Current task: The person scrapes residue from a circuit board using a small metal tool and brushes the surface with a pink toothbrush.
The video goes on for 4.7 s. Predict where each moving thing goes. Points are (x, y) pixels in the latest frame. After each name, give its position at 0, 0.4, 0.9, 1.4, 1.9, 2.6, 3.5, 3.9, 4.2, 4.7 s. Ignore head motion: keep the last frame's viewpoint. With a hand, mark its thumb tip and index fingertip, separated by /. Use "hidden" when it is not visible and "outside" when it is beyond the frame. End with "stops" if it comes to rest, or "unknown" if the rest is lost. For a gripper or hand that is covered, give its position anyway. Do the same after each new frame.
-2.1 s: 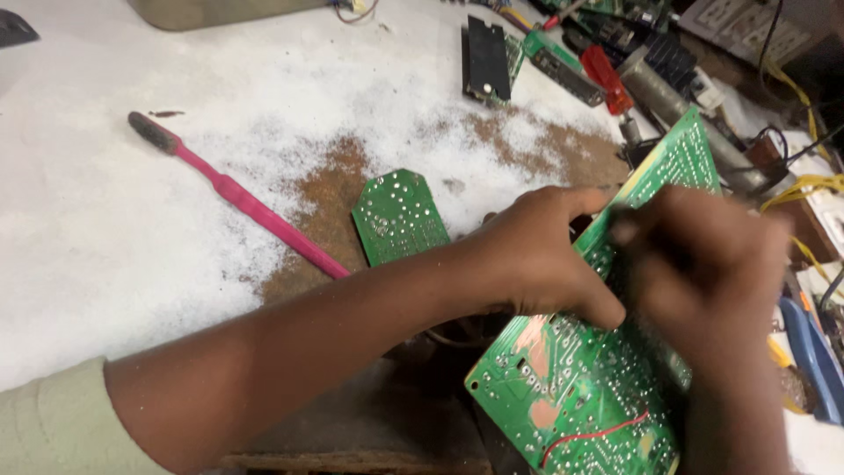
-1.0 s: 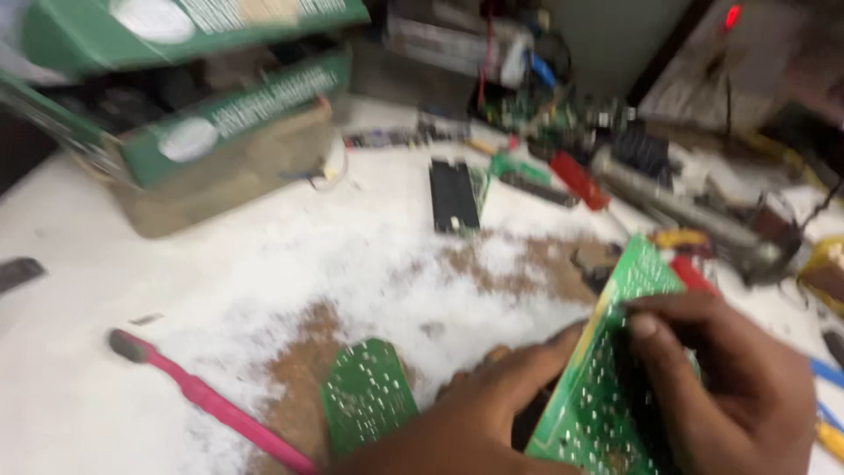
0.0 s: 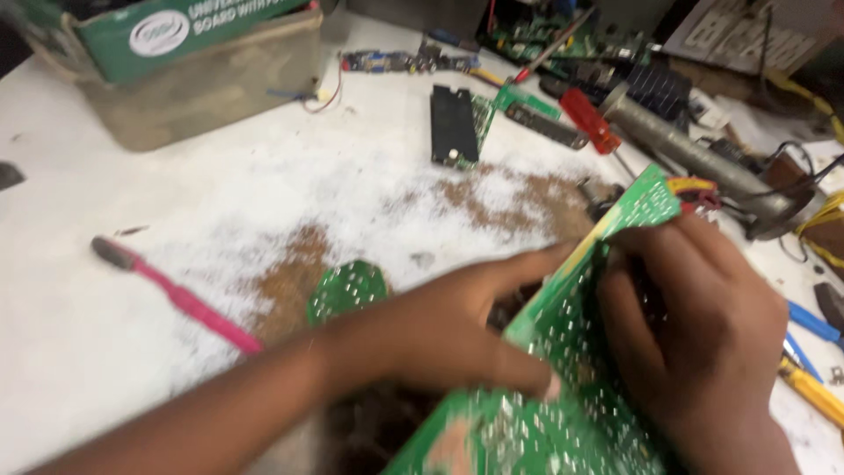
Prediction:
large green circuit board: (567, 389) (547, 388) (549, 369) (550, 371) (548, 372) (552, 376) (551, 376) (553, 378) (554, 374) (547, 380)
small metal scraping blade: (605, 243) (636, 229) (665, 229) (668, 229) (666, 225) (667, 230) (657, 235) (657, 235) (656, 229) (662, 234)
left hand: (550, 379)/(594, 248) (586, 318)/(607, 256) (598, 329)/(629, 231) (622, 330)/(651, 217) (614, 288)/(634, 214) (617, 291)/(635, 223) (612, 293)/(631, 240) (623, 297)/(641, 234) (608, 301)/(621, 241) (618, 308)/(632, 254)
right hand: (618, 266)/(625, 254) (648, 235)/(657, 237) (682, 236)/(683, 237) (676, 240)/(688, 239) (683, 231)/(694, 245) (683, 250)/(699, 259) (675, 254)/(678, 251) (681, 250)/(684, 255) (698, 251)/(689, 248) (704, 242)/(688, 233)

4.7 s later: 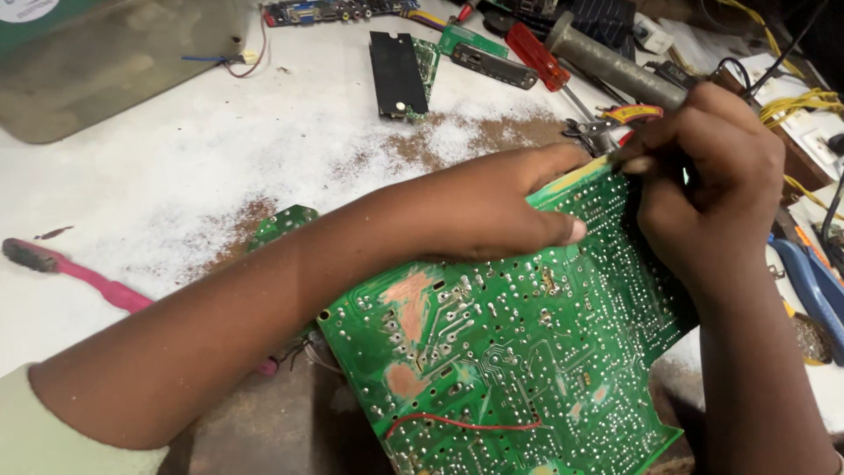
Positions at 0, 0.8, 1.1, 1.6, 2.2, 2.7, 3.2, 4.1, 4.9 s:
large green circuit board: (514, 323) (524, 325) (521, 327) (523, 326) (523, 326) (523, 327) (522, 327) (547, 335) (549, 335)
small metal scraping blade: (616, 158) (622, 161) (618, 163) (612, 165) (608, 167) (606, 171) (615, 159) (619, 145) (611, 140)
left hand: (577, 239)/(588, 183) (586, 236)/(601, 154) (586, 233)/(603, 162) (584, 233)/(605, 161) (583, 230)/(598, 163) (581, 232)/(595, 169) (578, 232)/(593, 165) (593, 231)/(580, 183) (591, 232)/(560, 188)
right hand: (658, 160)/(642, 153) (659, 169)/(644, 159) (664, 169)/(638, 152) (657, 175)/(627, 157) (653, 176)/(629, 162) (648, 177)/(626, 163) (647, 165)/(633, 157) (636, 146)/(646, 138) (621, 152)/(643, 165)

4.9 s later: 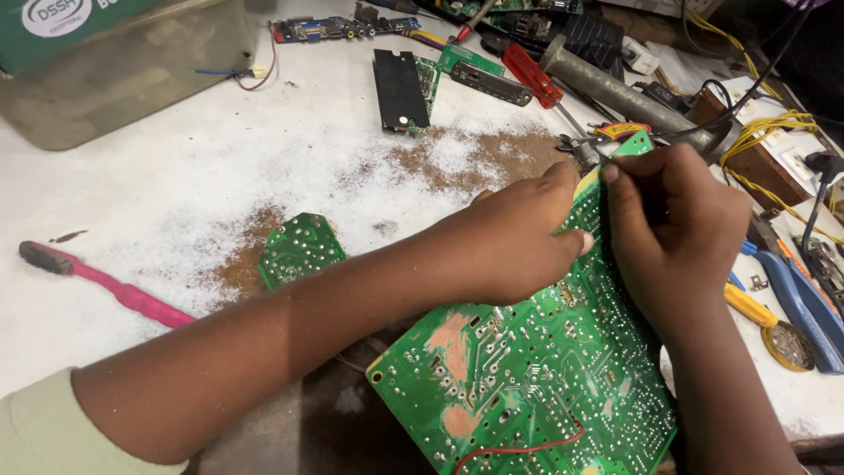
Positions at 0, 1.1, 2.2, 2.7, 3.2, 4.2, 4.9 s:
small metal scraping blade: (603, 158) (611, 167) (606, 168) (616, 152) (593, 174) (585, 186) (582, 181)
right hand: (612, 169)/(632, 181) (616, 174)/(640, 192) (619, 179)/(641, 192) (617, 160)/(635, 180) (607, 183)/(623, 191) (609, 191)/(624, 201) (597, 193)/(615, 206)

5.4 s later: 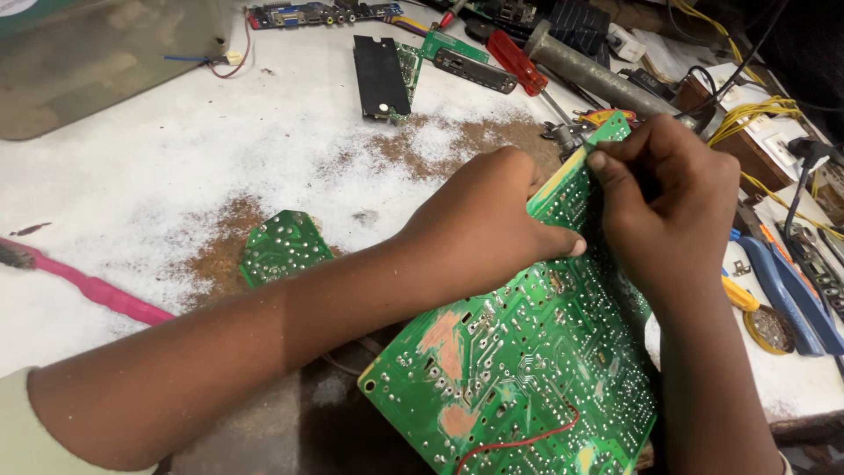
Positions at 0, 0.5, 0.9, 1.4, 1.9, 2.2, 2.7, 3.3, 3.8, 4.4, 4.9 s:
large green circuit board: (538, 327) (536, 327) (532, 328) (542, 328) (538, 328) (537, 328) (541, 334) (539, 338) (542, 342) (533, 347) (540, 338)
small metal scraping blade: (589, 148) (573, 163) (547, 186) (586, 148) (552, 164) (556, 166) (588, 143) (551, 165) (548, 172) (560, 166) (559, 177)
left hand: (573, 250)/(520, 205) (576, 250)/(512, 207) (567, 248)/(524, 208) (578, 254)/(521, 211) (569, 240)/(537, 186) (564, 253)/(519, 222) (571, 257)/(529, 212) (531, 261)/(552, 205) (527, 273)/(541, 230) (519, 284)/(535, 237) (518, 274)/(537, 236)
right hand: (593, 156)/(612, 173) (585, 175)/(606, 192) (567, 192)/(588, 207) (587, 160)/(601, 168) (566, 175)/(580, 191) (571, 182)/(586, 197) (593, 158)/(615, 179) (585, 163)/(587, 163) (572, 183)/(572, 173) (567, 181)/(575, 177) (567, 197)/(573, 188)

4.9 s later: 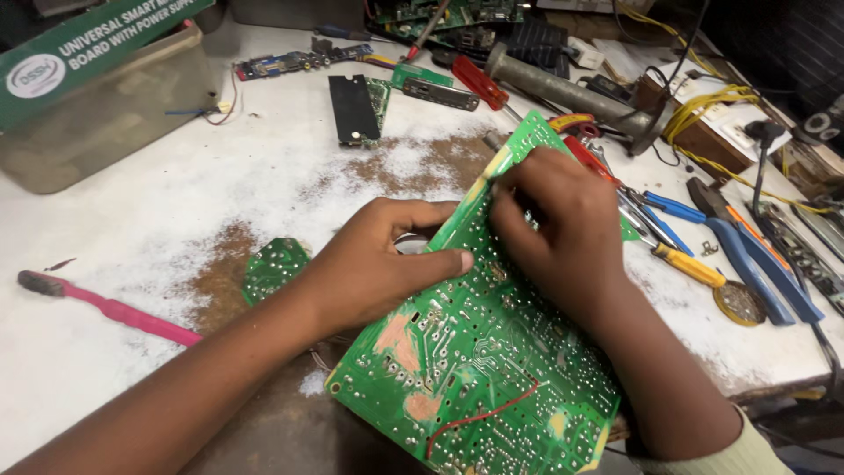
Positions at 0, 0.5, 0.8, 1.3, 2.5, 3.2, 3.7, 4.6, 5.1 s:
large green circuit board: (491, 317) (489, 317) (486, 323) (486, 323) (479, 327) (478, 328) (484, 325) stops
small metal scraping blade: (494, 181) (497, 179) (482, 191) (507, 169) (467, 201) (461, 212) (485, 178) (458, 209) (499, 172)
left hand: (465, 263)/(484, 232) (465, 263)/(479, 231) (470, 263)/(483, 225) (468, 266)/(478, 244) (461, 270)/(469, 234) (464, 271)/(466, 238) (475, 275)/(475, 249) stops
right hand: (503, 197)/(508, 189) (502, 188)/(510, 186) (500, 202)/(512, 201) (510, 182)/(518, 185) (483, 214)/(496, 214) (480, 223)/(493, 223) (489, 190)/(504, 196) (480, 217)/(494, 219) (498, 185)/(508, 184)

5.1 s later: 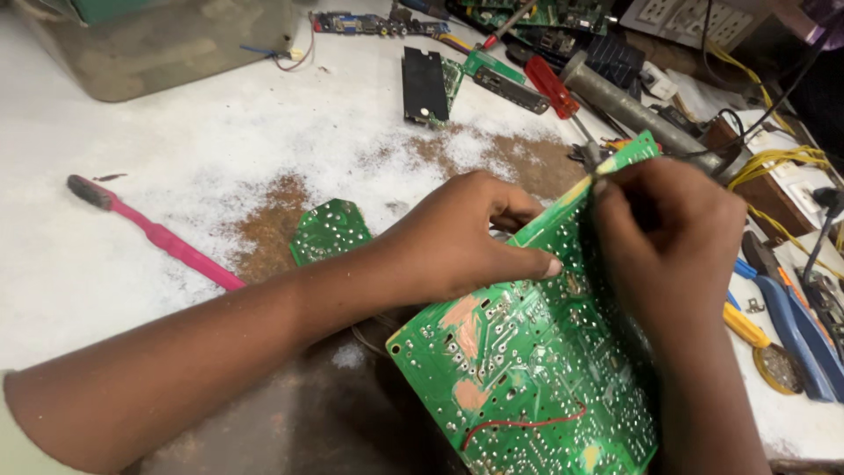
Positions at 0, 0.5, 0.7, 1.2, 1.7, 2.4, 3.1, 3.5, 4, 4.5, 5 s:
large green circuit board: (547, 327) (545, 326) (551, 322) (549, 321) (559, 316) (549, 322) (524, 288) (544, 295) (538, 304) stops
small metal scraping blade: (596, 175) (557, 195) (590, 172) (563, 201) (612, 178) (560, 205) (577, 181) (573, 173) (573, 169) (587, 164) (539, 188)
left hand: (550, 276)/(551, 250) (545, 266)/(547, 239) (548, 273)/(550, 245) (548, 264)/(550, 247) (553, 261)/(558, 244) (550, 262)/(556, 236) (508, 238)/(523, 217) (542, 265)/(548, 214) (533, 272)/(543, 201) (539, 276)/(519, 226) (534, 280)/(519, 204)
right hand: (593, 189)/(601, 190) (575, 207)/(588, 212) (585, 185)/(597, 195) (580, 213)/(592, 221) (607, 196)/(619, 202) (569, 226)/(585, 233) (595, 192)/(599, 194) (588, 184)/(591, 181) (580, 179)/(589, 187) (590, 177)/(598, 186) (563, 207)/(567, 191)

